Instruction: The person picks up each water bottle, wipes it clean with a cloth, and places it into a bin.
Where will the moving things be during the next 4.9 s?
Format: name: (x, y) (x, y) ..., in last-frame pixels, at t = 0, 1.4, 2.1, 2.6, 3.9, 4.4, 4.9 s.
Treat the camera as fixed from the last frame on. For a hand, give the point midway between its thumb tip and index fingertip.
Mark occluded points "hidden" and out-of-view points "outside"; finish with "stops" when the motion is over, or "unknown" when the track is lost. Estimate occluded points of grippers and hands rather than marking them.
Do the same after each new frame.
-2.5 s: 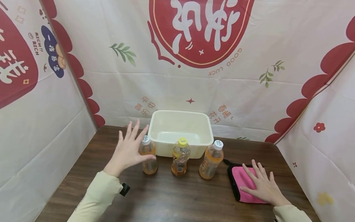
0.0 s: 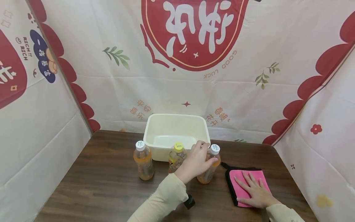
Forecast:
pink cloth with black trim: (248, 187) (248, 187) (249, 185) (250, 185) (251, 183) (251, 182) (244, 171)
right hand: (241, 187) (241, 189) (240, 186) (240, 184) (242, 180) (243, 177) (245, 175)

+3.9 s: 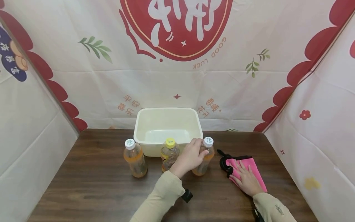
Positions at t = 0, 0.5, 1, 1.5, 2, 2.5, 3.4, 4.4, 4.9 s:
pink cloth with black trim: (244, 173) (244, 171) (237, 162) (235, 155) (230, 153) (224, 152) (219, 156) (214, 167) (219, 150)
right hand: (236, 170) (237, 167) (238, 165) (239, 160) (233, 158) (226, 156) (220, 161) (215, 168) (220, 153)

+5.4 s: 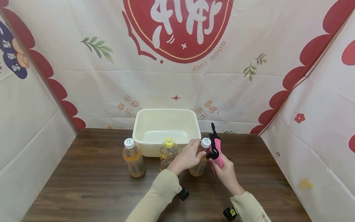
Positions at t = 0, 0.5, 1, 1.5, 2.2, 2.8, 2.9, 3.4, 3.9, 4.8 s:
pink cloth with black trim: (216, 153) (212, 170) (213, 166) (216, 152) (212, 169) (212, 168) (213, 166) (221, 165) (223, 162) (216, 153)
right hand: (216, 156) (211, 171) (214, 167) (217, 156) (211, 172) (212, 170) (213, 168) (224, 168) (227, 165) (217, 157)

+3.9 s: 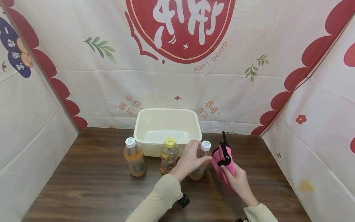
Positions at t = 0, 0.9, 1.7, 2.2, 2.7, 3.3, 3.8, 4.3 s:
pink cloth with black trim: (224, 163) (217, 153) (213, 161) (209, 174) (212, 164) (213, 155) (209, 170) (209, 171)
right hand: (228, 165) (218, 157) (213, 166) (207, 175) (214, 166) (213, 161) (208, 172) (209, 174)

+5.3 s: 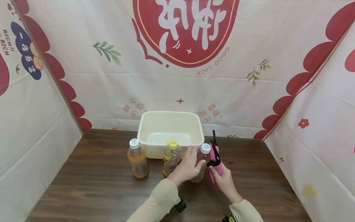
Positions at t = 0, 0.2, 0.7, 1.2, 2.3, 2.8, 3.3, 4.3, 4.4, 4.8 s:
pink cloth with black trim: (215, 160) (213, 171) (210, 177) (214, 178) (219, 159) (216, 157) (215, 165) (218, 168) (218, 162) (216, 158)
right hand: (216, 165) (214, 172) (211, 179) (217, 175) (220, 163) (217, 161) (216, 170) (218, 168) (219, 164) (217, 162)

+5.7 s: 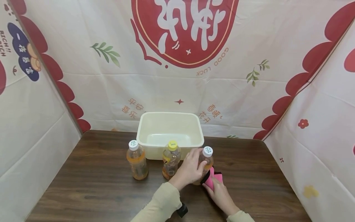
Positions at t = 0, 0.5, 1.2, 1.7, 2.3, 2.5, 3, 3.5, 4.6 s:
pink cloth with black trim: (212, 179) (215, 170) (216, 159) (211, 176) (212, 179) (213, 180) (218, 176) (223, 167) (213, 170)
right hand: (210, 179) (217, 172) (217, 162) (211, 178) (212, 181) (215, 181) (222, 176) (227, 168) (214, 173)

